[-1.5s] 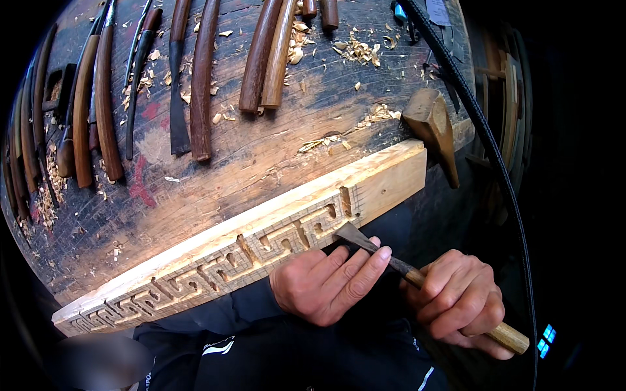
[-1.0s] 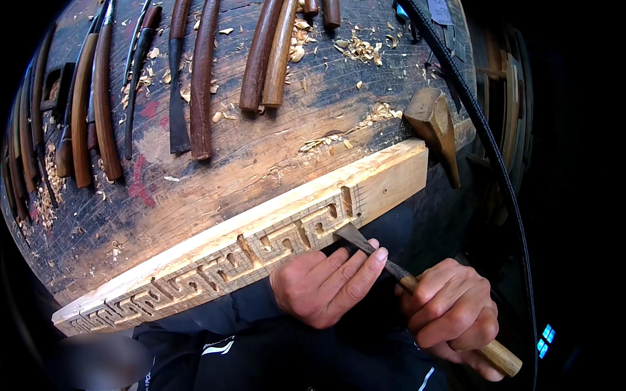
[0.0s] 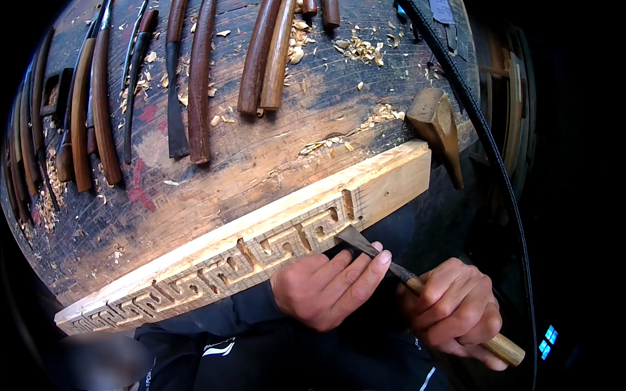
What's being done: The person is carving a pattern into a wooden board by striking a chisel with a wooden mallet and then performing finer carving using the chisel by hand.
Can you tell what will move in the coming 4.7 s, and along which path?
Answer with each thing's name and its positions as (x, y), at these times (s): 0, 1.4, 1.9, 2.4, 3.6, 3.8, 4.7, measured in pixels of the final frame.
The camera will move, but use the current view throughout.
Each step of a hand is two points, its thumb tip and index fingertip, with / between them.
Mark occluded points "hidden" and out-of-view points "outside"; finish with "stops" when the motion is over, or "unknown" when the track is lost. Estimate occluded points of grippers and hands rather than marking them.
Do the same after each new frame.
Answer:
flat chisel with wooden handle: (417, 286) (396, 289) (408, 291) (410, 288) (405, 297) (406, 295) (400, 297)
right hand: (503, 362)/(450, 342) (427, 350)/(415, 342) (486, 367)/(438, 350) (482, 361)/(440, 347) outside/(422, 359) outside/(424, 358) (429, 382)/(415, 360)

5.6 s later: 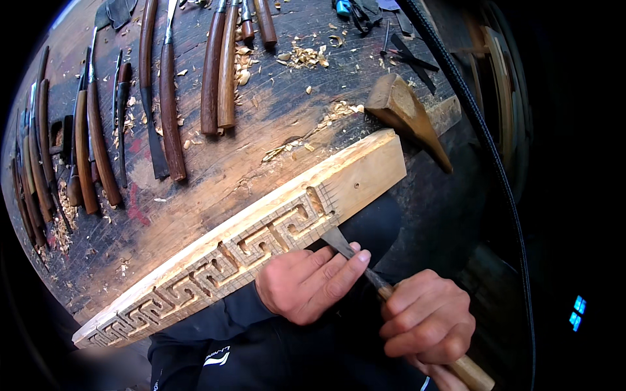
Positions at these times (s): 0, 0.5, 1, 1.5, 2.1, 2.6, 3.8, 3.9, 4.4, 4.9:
flat chisel with wooden handle: (389, 294) (384, 276) (385, 273) (380, 263) (370, 308) (382, 286) (374, 274) (381, 282) (379, 279) (358, 278)
left hand: (342, 272)/(362, 250) (341, 263)/(357, 235) (345, 263)/(359, 234) (350, 256)/(351, 229) (322, 292)/(351, 271) (330, 268)/(349, 245) (341, 268)/(346, 240) (341, 268)/(348, 243) (341, 266)/(345, 240) (331, 264)/(336, 242)
right hand: (436, 373)/(415, 349) (452, 354)/(412, 333) (489, 366)/(417, 330) (498, 359)/(416, 315) (482, 363)/(412, 352) (492, 366)/(423, 342) (461, 353)/(416, 335) (455, 356)/(428, 339) (464, 347)/(420, 342) (402, 348)/(395, 334)

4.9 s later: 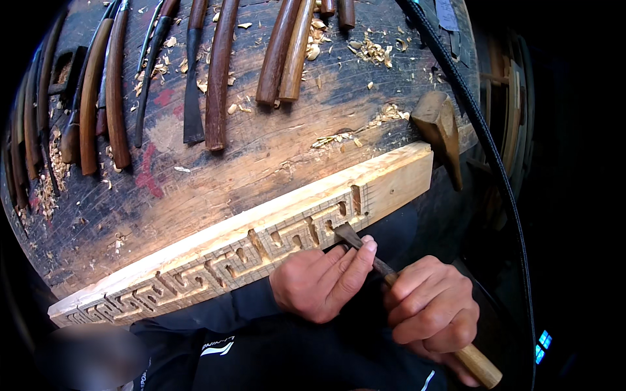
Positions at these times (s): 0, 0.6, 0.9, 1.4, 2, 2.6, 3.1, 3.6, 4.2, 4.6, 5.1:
flat chisel with wooden handle: (394, 282) (411, 292) (412, 288) (402, 285) (418, 295) (419, 283) (420, 278) (410, 270) (424, 283) (420, 271) (414, 269)
left hand: (356, 263)/(373, 242) (359, 268)/(383, 252) (361, 269)/(380, 250) (360, 266)/(374, 245) (364, 279)/(388, 260) (367, 266)/(382, 248) (368, 264)/(384, 242) (367, 261)/(381, 239) (368, 267)/(393, 242) (367, 261)/(387, 236) (363, 258)/(382, 236)
right hand: (443, 349)/(423, 336) (494, 372)/(441, 348) (503, 369)/(444, 345) (443, 356)/(432, 348) (424, 389)/(418, 361) (508, 366)/(450, 339) (515, 358)/(452, 336) (507, 362)/(442, 331) (492, 374)/(448, 341) (506, 374)/(452, 332) (496, 368)/(440, 325)

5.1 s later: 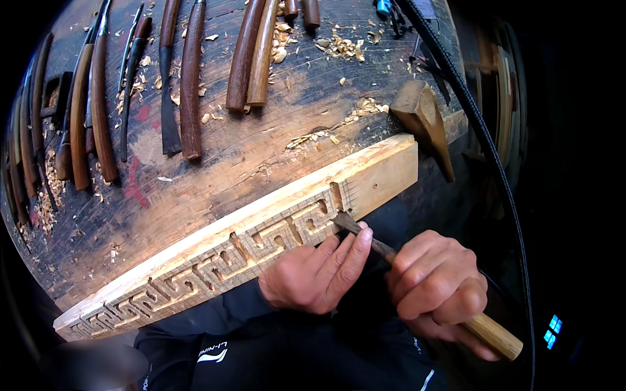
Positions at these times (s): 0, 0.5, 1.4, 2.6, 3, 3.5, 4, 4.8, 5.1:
flat chisel with wooden handle: (397, 261) (391, 313) (399, 276) (379, 292) (374, 294) (397, 290) (384, 293) (383, 280) (386, 289)
left hand: (348, 254)/(364, 230) (337, 286)/(366, 276) (344, 272)/(367, 246) (351, 274)/(355, 252) (348, 275)/(348, 253) (350, 276)/(359, 254) (343, 277)/(355, 251) (348, 268)/(349, 244) (350, 270)/(357, 244)
right hand: (494, 359)/(429, 317) (468, 374)/(414, 348) (459, 347)/(436, 335) (411, 381)/(416, 363) (389, 383)/(412, 362) (441, 371)/(428, 353) (415, 375)/(409, 360) (423, 351)/(409, 342) (424, 367)/(410, 346)

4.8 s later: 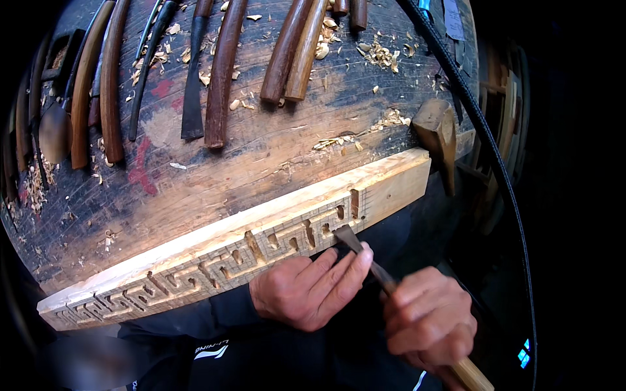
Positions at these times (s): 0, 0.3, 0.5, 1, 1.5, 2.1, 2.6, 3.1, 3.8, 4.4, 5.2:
flat chisel with wooden handle: (393, 290) (394, 299) (409, 292) (402, 291) (399, 285) (400, 298) (406, 287) (413, 277) (371, 316) (392, 312) (402, 292)
left hand: (354, 274)/(361, 252) (356, 276)/(370, 253) (352, 275)/(373, 255) (353, 275)/(367, 255) (351, 272)/(364, 250) (348, 274)/(374, 255) (355, 273)/(373, 248) (352, 267)/(375, 241) (318, 283)/(356, 272) (337, 271)/(372, 260) (339, 254)/(372, 238)
right hand: (432, 358)/(414, 350) (427, 373)/(412, 353) (461, 372)/(427, 354) (461, 367)/(426, 352) (472, 366)/(425, 344) (399, 369)/(397, 353) (460, 362)/(425, 344) (484, 365)/(431, 325) outside/(388, 353) (439, 389)/(405, 358) (463, 377)/(426, 342)

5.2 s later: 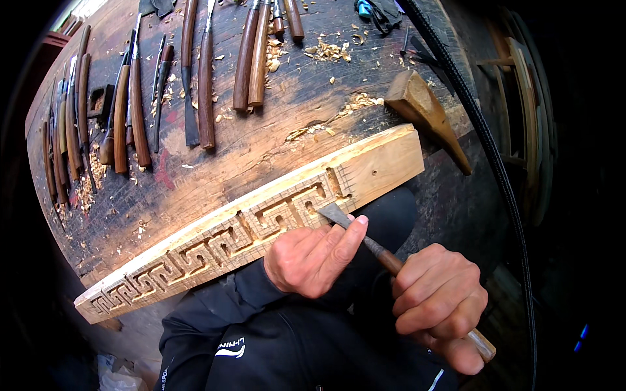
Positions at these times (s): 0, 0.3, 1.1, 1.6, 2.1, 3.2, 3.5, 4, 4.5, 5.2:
flat chisel with wooden handle: (393, 266) (399, 265) (396, 258) (373, 262) (397, 264) (400, 254) (396, 253) (382, 258) (393, 263) (382, 266)
right hand: (477, 375)/(431, 328) (484, 369)/(438, 324) (481, 353)/(439, 322) (401, 361)/(396, 323) (473, 347)/(434, 320) (494, 337)/(445, 314) (495, 337)/(443, 315) (439, 357)/(420, 322) (452, 364)/(424, 327) (409, 380)/(405, 339)

